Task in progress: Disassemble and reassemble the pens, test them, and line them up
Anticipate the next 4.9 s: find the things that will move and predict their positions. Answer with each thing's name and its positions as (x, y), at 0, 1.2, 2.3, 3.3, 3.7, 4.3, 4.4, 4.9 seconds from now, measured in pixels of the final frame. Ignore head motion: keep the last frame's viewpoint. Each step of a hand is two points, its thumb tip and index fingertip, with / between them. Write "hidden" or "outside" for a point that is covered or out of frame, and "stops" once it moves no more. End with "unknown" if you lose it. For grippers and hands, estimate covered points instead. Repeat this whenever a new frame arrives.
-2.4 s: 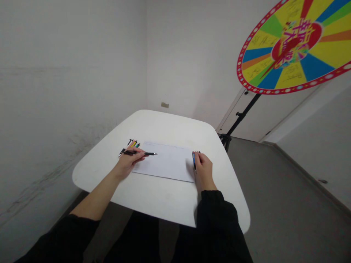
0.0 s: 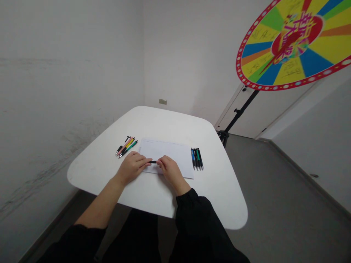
black-grip ballpoint pen (clear barrel): (149, 162) (150, 161) (149, 161) (149, 160) (148, 159) (134, 151) stops
small metal pen tip cone: hidden hidden hidden hidden (157, 159) (158, 155) (154, 155) (144, 156)
left hand: (149, 163)/(153, 160) (149, 163)/(153, 159) (149, 163)/(152, 159) (149, 162)/(152, 159) (148, 162)/(152, 158) (138, 152)/(139, 147) stops
right hand: (157, 161)/(156, 165) (157, 160)/(156, 165) (157, 162)/(156, 162) (159, 161)/(156, 161) (160, 160)/(155, 160) (159, 158)/(156, 157) (155, 158)/(152, 158) (146, 158)/(143, 157)

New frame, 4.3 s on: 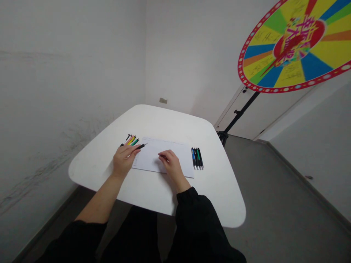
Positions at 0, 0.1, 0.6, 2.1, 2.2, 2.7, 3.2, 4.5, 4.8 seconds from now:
black-grip ballpoint pen (clear barrel): (136, 149) (135, 149) (136, 148) (137, 149) (137, 149) (140, 150) (144, 153) (134, 152) (134, 153)
small metal pen tip cone: (159, 154) (156, 154) (145, 154) (145, 157) stops
left hand: (139, 150)/(141, 146) (139, 150)/(140, 145) (139, 149)/(141, 145) (140, 150)/(142, 145) (140, 150)/(142, 146) (143, 152)/(145, 148) (145, 155)/(150, 150) (141, 153)/(147, 147) (141, 153)/(147, 147)
right hand: (160, 156)/(157, 156) (156, 157)/(153, 156) (147, 156)/(144, 155) (146, 158)/(144, 156) (147, 158)/(145, 156) (154, 148)/(151, 147) (152, 150)/(151, 151) (153, 160)/(152, 160) (152, 161)/(151, 161)

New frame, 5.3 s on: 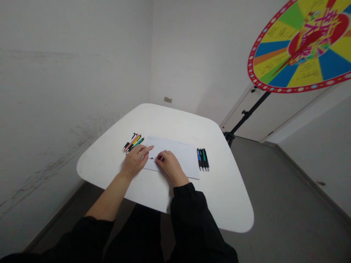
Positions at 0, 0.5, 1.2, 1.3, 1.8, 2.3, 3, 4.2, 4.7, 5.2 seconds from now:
black-grip ballpoint pen (clear barrel): (141, 152) (148, 153) (148, 154) (148, 154) (146, 152) (147, 152) (147, 152) (148, 154) (153, 158) (156, 162)
thin ink refill: hidden (158, 150) (161, 150) (165, 149) (179, 151) (162, 163) stops
left hand: (147, 153)/(154, 147) (150, 155)/(153, 151) (150, 155)/(154, 153) (151, 155)/(154, 153) (149, 153)/(151, 151) (149, 153)/(151, 151) (149, 153)/(151, 151) (150, 154)/(153, 152) (156, 160)/(157, 158) (159, 165)/(161, 161)
right hand: (156, 160)/(157, 159) (158, 151)/(157, 149) (166, 149)/(165, 149) (170, 148)/(170, 149) (180, 153)/(179, 154) (164, 170)/(162, 173) (162, 175)/(161, 175) (166, 165)/(164, 164) (166, 163)/(165, 157) (162, 165)/(161, 161)

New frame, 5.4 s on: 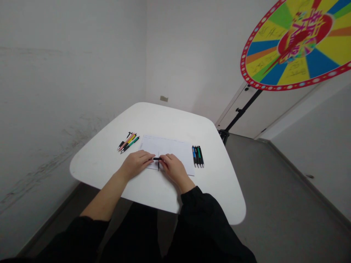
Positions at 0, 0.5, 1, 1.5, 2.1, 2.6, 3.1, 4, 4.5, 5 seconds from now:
black-grip ballpoint pen (clear barrel): (152, 159) (151, 157) (152, 157) (152, 157) (152, 157) (152, 157) (152, 156) (151, 155) (149, 152) (148, 150)
black rubber pen grip: hidden (158, 157) (159, 157) (160, 157) (160, 158) (162, 157) (162, 158) (163, 156) (167, 152) (164, 158)
left hand: (153, 161)/(155, 157) (151, 158)/(153, 156) (151, 159)/(154, 157) (152, 158)/(154, 156) (152, 159)/(155, 156) (152, 158)/(155, 156) (151, 159)/(154, 156) (150, 157)/(154, 155) (147, 154)/(149, 151) (146, 152)/(148, 150)
right hand: (159, 162)/(158, 159) (161, 160)/(160, 158) (161, 159)/(160, 160) (162, 159)/(161, 158) (163, 158)/(161, 159) (163, 159)/(162, 158) (164, 158)/(162, 160) (165, 157)/(163, 157) (170, 154)/(168, 152) (164, 161)/(164, 159)

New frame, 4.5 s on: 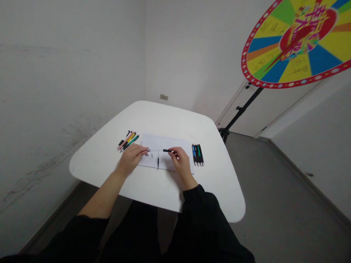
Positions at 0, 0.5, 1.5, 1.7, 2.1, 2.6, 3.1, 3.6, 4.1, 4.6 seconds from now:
black-grip ballpoint pen (clear barrel): (149, 150) (147, 149) (152, 155) (153, 155) (168, 152) (174, 160) (173, 161) (173, 161) (175, 159) (164, 164)
black rubber pen grip: (167, 150) (164, 156) stops
left hand: (147, 152)/(149, 150) (146, 150)/(147, 149) (151, 157)/(153, 150) (151, 157)/(152, 147) (145, 149)/(144, 142) (136, 143)/(136, 144) unknown
right hand: (170, 152)/(168, 151) (164, 159)/(164, 158) (161, 158)/(159, 155) (162, 159)/(160, 159) (175, 161)/(174, 164) (177, 170)/(178, 173) (174, 170)/(177, 172) (175, 171)/(177, 172) (178, 168)/(178, 170) (176, 167)/(174, 169)

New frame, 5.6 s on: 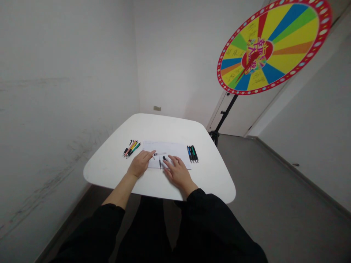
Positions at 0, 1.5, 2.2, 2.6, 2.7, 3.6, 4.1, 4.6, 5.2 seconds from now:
thin ink refill: (160, 162) (160, 162) (160, 162) (160, 162) (160, 162) (160, 162) (160, 164) (160, 165) (172, 156)
black rubber pen grip: (165, 159) (170, 160) (167, 161) (166, 160) (165, 160) (162, 155) (158, 150) stops
left hand: (150, 158)/(157, 151) (150, 160)/(158, 156) (151, 162)/(160, 158) (150, 162)/(160, 157) (150, 162)/(160, 157) (149, 158)/(156, 153) (148, 155)/(152, 150) stops
right hand: (166, 169)/(163, 161) (173, 161)/(171, 159) (169, 164)/(166, 162) (167, 163)/(164, 161) (167, 162)/(164, 160) (165, 158)/(164, 151) (164, 164)/(158, 162) (162, 165)/(159, 165) (175, 155)/(174, 156)

